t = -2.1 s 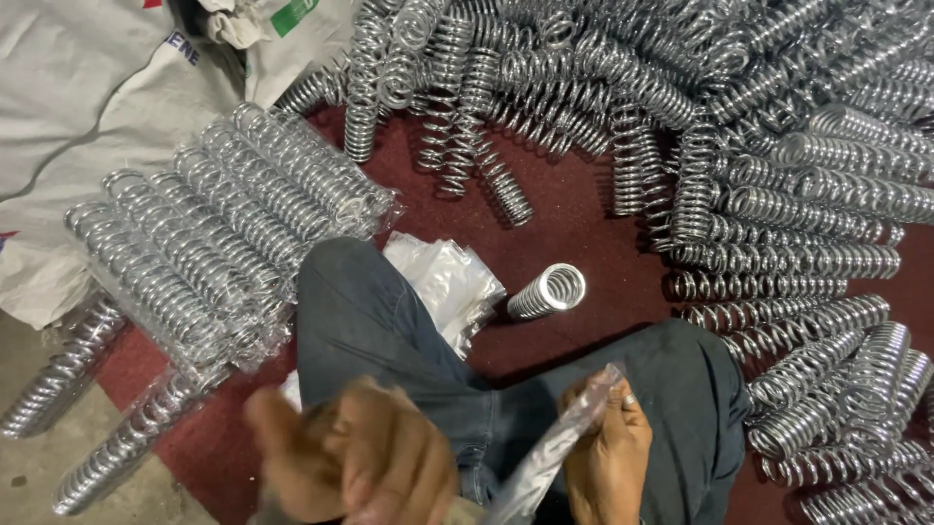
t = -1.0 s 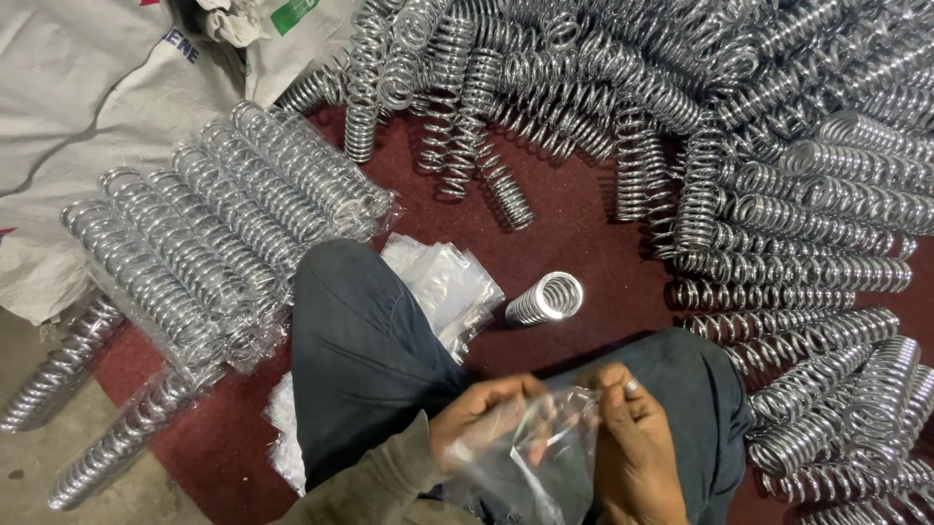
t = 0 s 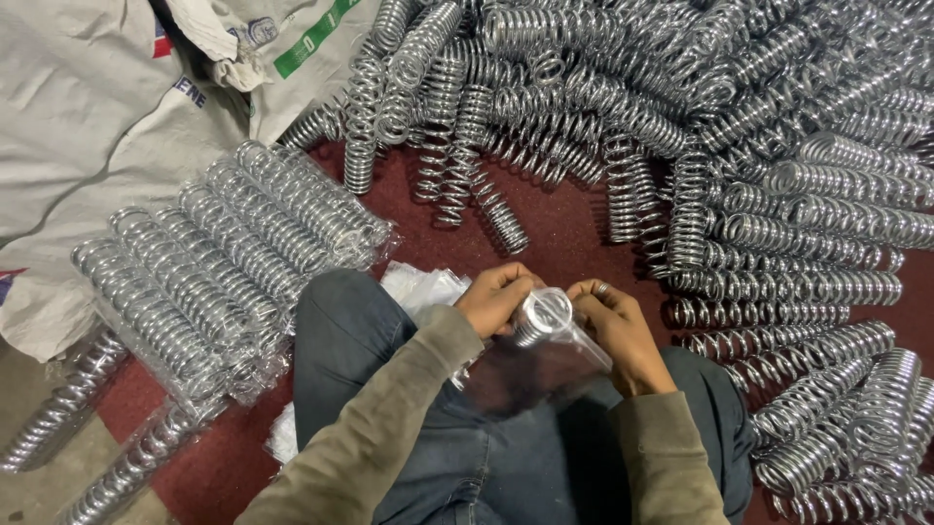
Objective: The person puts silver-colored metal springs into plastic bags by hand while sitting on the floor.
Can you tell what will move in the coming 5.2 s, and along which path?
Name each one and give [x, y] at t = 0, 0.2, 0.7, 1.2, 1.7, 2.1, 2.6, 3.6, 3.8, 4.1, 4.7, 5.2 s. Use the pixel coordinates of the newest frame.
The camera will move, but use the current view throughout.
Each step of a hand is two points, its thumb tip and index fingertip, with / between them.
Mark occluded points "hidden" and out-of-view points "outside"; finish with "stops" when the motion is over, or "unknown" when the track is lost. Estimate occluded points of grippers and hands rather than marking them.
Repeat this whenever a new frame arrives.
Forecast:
silver metal spring: [539, 316] [539, 316] [539, 316] [541, 299] [540, 322] [551, 327] [550, 331] [541, 424] [532, 426] [389, 307] [218, 258] [220, 257]
silver metal spring: [498, 213] [498, 213] [498, 213] [498, 213] [498, 213] [498, 213] [498, 213] [498, 213] [498, 213] [498, 213] [494, 214] [549, 292]
clear plastic bag: [531, 357] [532, 355] [541, 335] [534, 305] [538, 298] [554, 310] [548, 318] [540, 413] [534, 417] [395, 302] [220, 258] [220, 257]
left hand: [531, 287]/[540, 293] [525, 293]/[529, 308] [515, 319]/[519, 332] [510, 322]/[505, 321] [493, 321]/[492, 325] [503, 324]/[506, 325] [526, 364]/[519, 313] [593, 435]/[590, 437] [560, 444]/[572, 392] [388, 324]/[426, 310] [293, 295]/[273, 280] [418, 305]/[400, 303]
right hand: [574, 303]/[565, 302] [572, 310]/[559, 315] [549, 321]/[551, 315] [541, 310]/[543, 310] [543, 331]/[543, 326] [618, 307]/[599, 310] [559, 367]/[550, 338] [579, 429]/[596, 387] [569, 422]/[555, 371] [562, 424]/[574, 405] [481, 248]/[506, 217] [540, 353]/[578, 310]

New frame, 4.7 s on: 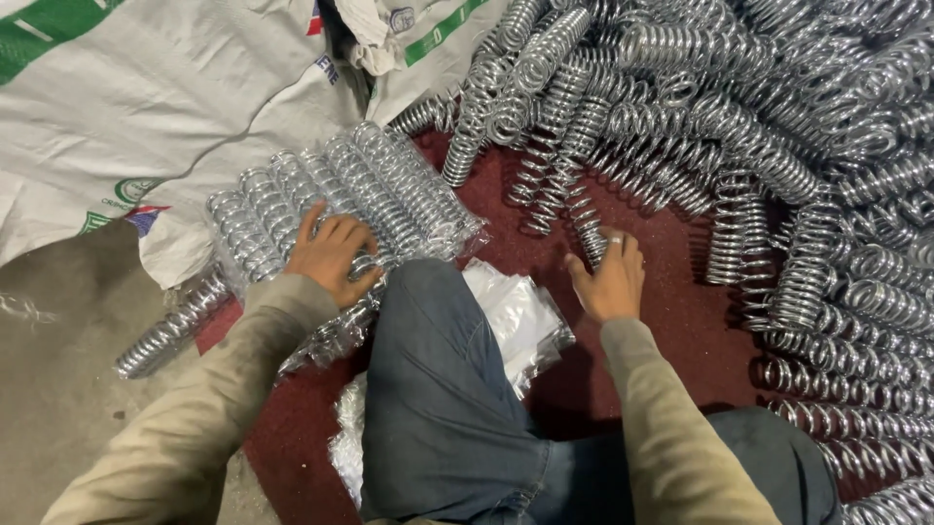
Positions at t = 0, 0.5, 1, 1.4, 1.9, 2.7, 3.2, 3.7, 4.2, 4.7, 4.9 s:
silver metal spring: [588, 229] [627, 318] [670, 345] [624, 361] [632, 374] [632, 374] [632, 374] [632, 374] [616, 366] [625, 388] [626, 351]
clear plastic bag: hidden hidden hidden hidden [620, 440] [560, 513] [572, 482] [610, 408] [617, 344] [628, 383] [632, 341]
left hand: [382, 272]/[368, 255] [495, 305]/[476, 299] [487, 288]/[486, 277] [489, 259]/[494, 241] [587, 352]/[611, 326] [576, 389]/[575, 437] [610, 384]/[605, 397] [631, 340]/[627, 348] [577, 336]/[565, 347] [603, 400]/[612, 354] [603, 393]/[594, 350]
right hand: [569, 260]/[600, 234] [606, 378]/[655, 342] [619, 361]/[647, 335] [583, 371]/[617, 342] [706, 382]/[698, 387] [623, 465]/[622, 486] [648, 430]/[642, 438] [664, 358]/[653, 361] [611, 361]/[616, 347] [616, 402]/[624, 374] [589, 406]/[603, 370]

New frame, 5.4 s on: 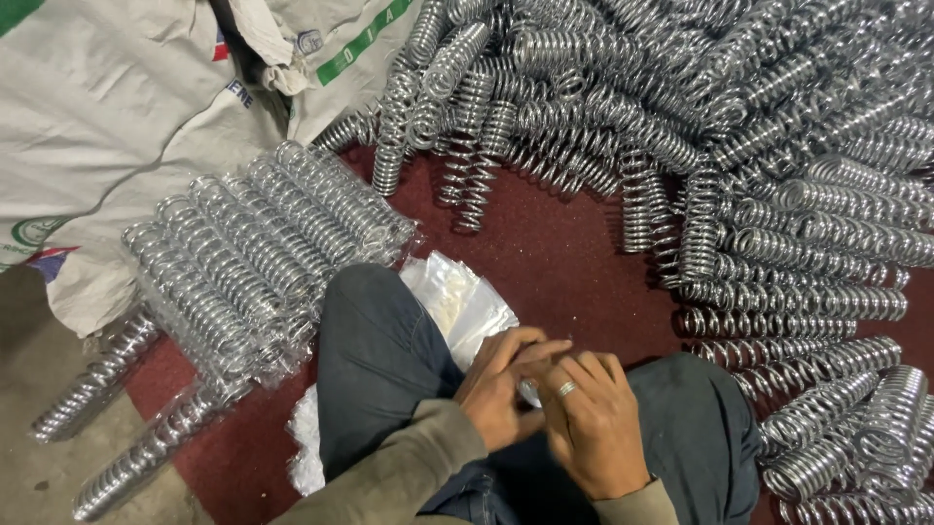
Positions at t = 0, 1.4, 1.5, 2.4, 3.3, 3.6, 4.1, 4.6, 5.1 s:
silver metal spring: [531, 391] [271, 204] [270, 201] [280, 215] stops
silver metal spring: [486, 166] [486, 166] [485, 157] [554, 355] [564, 359] stops
clear plastic bag: [531, 391] [271, 204] [270, 202] [280, 215] stops
clear plastic bag: hidden hidden hidden hidden [567, 472] [560, 438] [557, 468] [541, 495] [517, 443]
left hand: [562, 404]/[566, 346] [346, 265]/[316, 232] [343, 265]/[316, 232] [431, 283]/[427, 278] [547, 479]/[558, 449] [520, 443]/[532, 408] [560, 428]/[556, 436] [542, 437]/[560, 458] [540, 373]/[545, 386]
right hand: [551, 381]/[529, 370] [471, 221]/[488, 209] [453, 188]/[489, 188] [539, 350]/[565, 325] [637, 392]/[628, 395] [631, 403]/[618, 425] [613, 424]/[617, 440] [581, 439]/[590, 454] [585, 415]/[574, 414]

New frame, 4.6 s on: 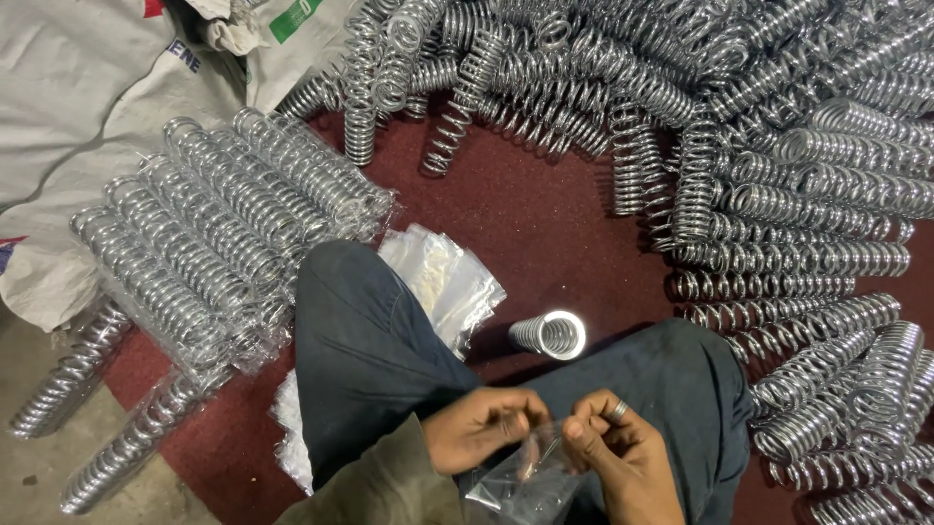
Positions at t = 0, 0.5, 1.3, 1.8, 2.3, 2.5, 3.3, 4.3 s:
silver metal spring: [549, 335] [549, 335] [549, 335] [549, 335] [543, 337] [542, 336] [527, 297] [478, 268]
clear plastic bag: [525, 481] [499, 430] [557, 382] [568, 382] [535, 316] [544, 328] [527, 295] [476, 269]
left hand: [525, 424]/[546, 441] [523, 353]/[529, 366] [527, 318]/[530, 328] [537, 302]/[533, 318] [511, 316]/[507, 326] [509, 314]/[498, 324] [523, 360]/[501, 306] [522, 290]/[500, 271]
right hand: [568, 420]/[577, 435] [571, 397]/[560, 396] [580, 306]/[572, 315] [572, 310]/[559, 321] [561, 329]/[558, 333] [543, 332]/[548, 328] [539, 349]/[539, 311] [568, 370]/[574, 343]

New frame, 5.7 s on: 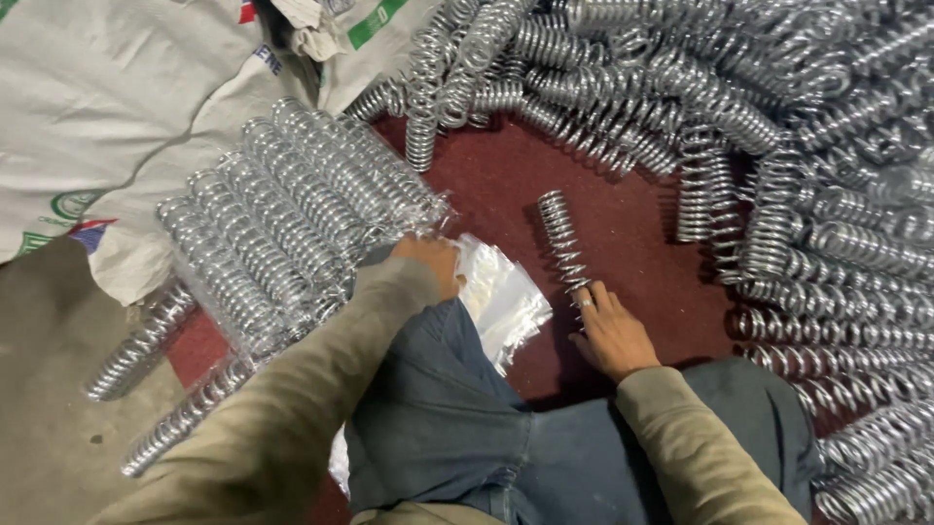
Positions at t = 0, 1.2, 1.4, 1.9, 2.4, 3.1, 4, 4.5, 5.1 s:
silver metal spring: [566, 255] [602, 356] [602, 356] [602, 356] [602, 356] [602, 356] [599, 354] [581, 345] [590, 407]
clear plastic bag: hidden [563, 386] [590, 398] [558, 498] [552, 460] [591, 380] [597, 336] [577, 329] [583, 388]
left hand: [459, 278]/[446, 266] [557, 377]/[541, 344] [570, 422]/[588, 363] [602, 426]/[615, 416] [563, 356]/[569, 372] [586, 300]/[583, 314] [566, 368]/[575, 328] [587, 375]/[555, 336] [601, 425]/[578, 358]
right hand: [576, 342]/[580, 294] [560, 412]/[568, 386] [638, 400]/[635, 396] [623, 438]/[631, 449] [638, 408]/[631, 414] [640, 335]/[652, 332] [601, 373]/[615, 333] [555, 419]/[601, 342] [614, 402]/[603, 383]

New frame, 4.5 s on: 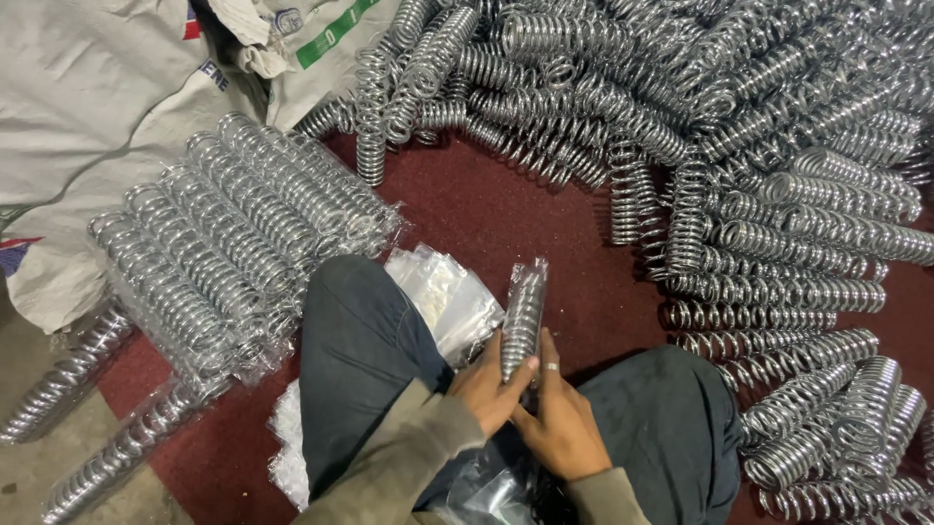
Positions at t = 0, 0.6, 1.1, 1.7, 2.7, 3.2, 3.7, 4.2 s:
silver metal spring: [522, 324] [526, 364] [559, 391] [555, 405] [558, 419] [560, 370] [181, 271] [172, 249]
silver metal spring: [749, 316] [749, 316] [749, 316] [749, 316] [749, 316] [749, 316] [749, 316] [717, 338]
clear plastic bag: [522, 318] [526, 364] [562, 388] [555, 404] [559, 419] [561, 370] [180, 271] [172, 249]
left hand: [533, 359]/[504, 328] [545, 398]/[522, 340] [574, 403]/[571, 374] [577, 411]/[586, 384] [579, 442]/[593, 424] [499, 394]/[486, 363] [246, 284]/[153, 252] [193, 266]/[117, 246]
right hand: [505, 403]/[544, 327] [553, 371]/[543, 357] [598, 393]/[587, 365] [573, 423]/[574, 405] [588, 424]/[584, 403] [608, 400]/[594, 373] [576, 408]/[579, 376] [693, 330]/[745, 316]

